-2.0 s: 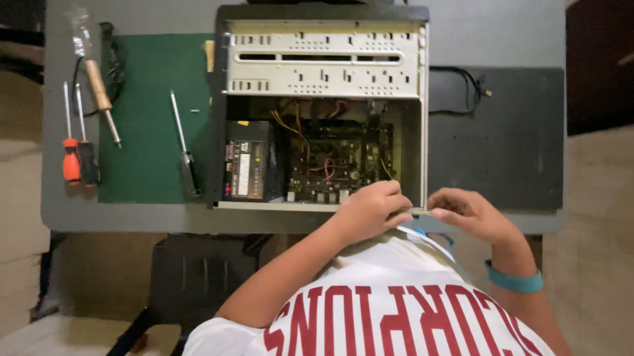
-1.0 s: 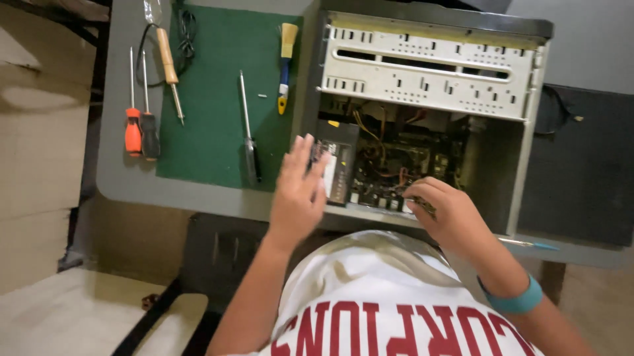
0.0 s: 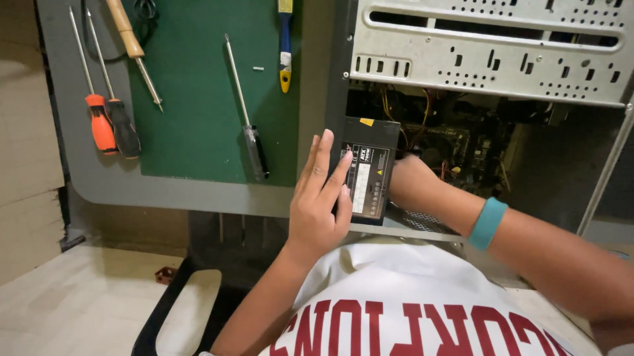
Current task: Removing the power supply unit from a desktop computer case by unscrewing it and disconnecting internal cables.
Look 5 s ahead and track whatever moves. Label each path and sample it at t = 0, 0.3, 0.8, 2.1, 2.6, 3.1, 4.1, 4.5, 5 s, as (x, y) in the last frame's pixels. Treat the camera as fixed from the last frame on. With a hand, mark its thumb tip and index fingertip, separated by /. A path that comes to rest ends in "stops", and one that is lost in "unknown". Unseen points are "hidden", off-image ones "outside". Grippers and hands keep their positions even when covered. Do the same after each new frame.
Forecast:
long screwdriver with clear dark handle: (248, 123) (248, 123) (248, 123) (248, 123) (248, 123) (248, 123) (224, 129) (495, 219) outside
left hand: (342, 184)/(353, 153) (342, 184)/(352, 153) (343, 186)/(353, 153) (346, 188)/(355, 158) (344, 190)/(355, 157) (322, 198)/(332, 172) (237, 140)/(234, 138) (481, 265)/(496, 185) outside
right hand: (395, 189)/(391, 191) (389, 189)/(387, 195) (386, 185)/(390, 195) (499, 141)/(484, 123) (500, 144)/(487, 125) (477, 175)/(464, 157) (505, 296)/(501, 277) outside outside

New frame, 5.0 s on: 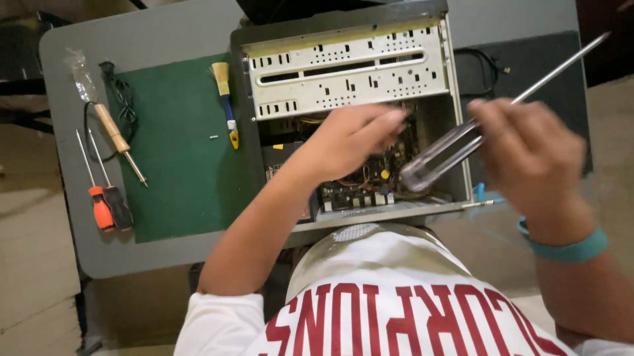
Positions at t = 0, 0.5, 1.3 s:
long screwdriver with clear dark handle: (490, 119) (480, 66) (537, 15)
left hand: (407, 121)/(417, 131) (395, 102)/(421, 129) (412, 89)/(396, 109)
right hand: (479, 116)/(470, 105) (524, 45)/(489, 20) (556, 3)/outside

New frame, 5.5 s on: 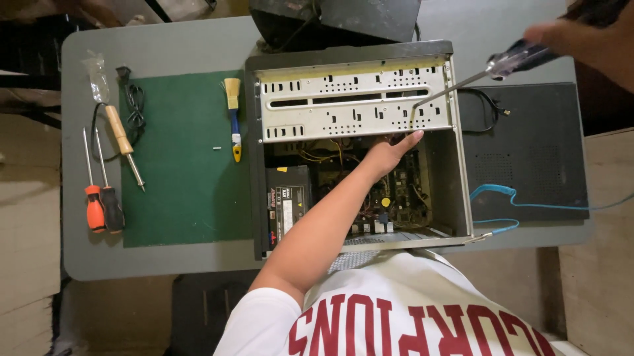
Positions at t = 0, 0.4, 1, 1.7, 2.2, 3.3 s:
long screwdriver with clear dark handle: (500, 67) (495, 72) (493, 76) (495, 76) (491, 75) (487, 78)
right hand: (533, 36)/(558, 23) (521, 51)/(562, 40) (525, 72)/(522, 59) (531, 33)/(552, 47) (518, 45)/(564, 29) (524, 86)/(516, 57)

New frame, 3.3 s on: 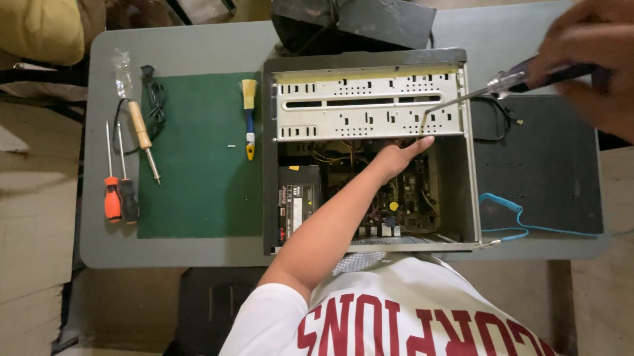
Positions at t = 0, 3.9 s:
left hand: (432, 139)/(401, 163) (424, 146)/(433, 158)

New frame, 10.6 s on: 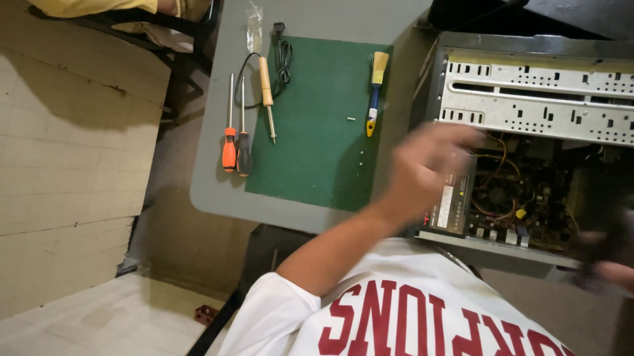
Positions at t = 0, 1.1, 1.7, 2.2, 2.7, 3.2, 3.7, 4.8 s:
long screwdriver with clear dark handle: (606, 242) (345, 103) (344, 99) (355, 102) stops
hard disk drive: hidden hidden (575, 156) (575, 170) (577, 169) (577, 174) (563, 172) outside
left hand: (463, 151)/(477, 137) (346, 119)/(340, 113) (358, 120)/(338, 108) (523, 148)/(543, 131) (596, 170)/(532, 156) (596, 173)/(550, 150) (592, 179)/(541, 153) outside/(601, 158)
right hand: (578, 262)/(571, 230) (577, 144)/(600, 174) (573, 163)/(575, 178) (561, 187)/(569, 197) (563, 197)/(566, 214) (556, 204)/(568, 222) (556, 205)/(569, 225) outside

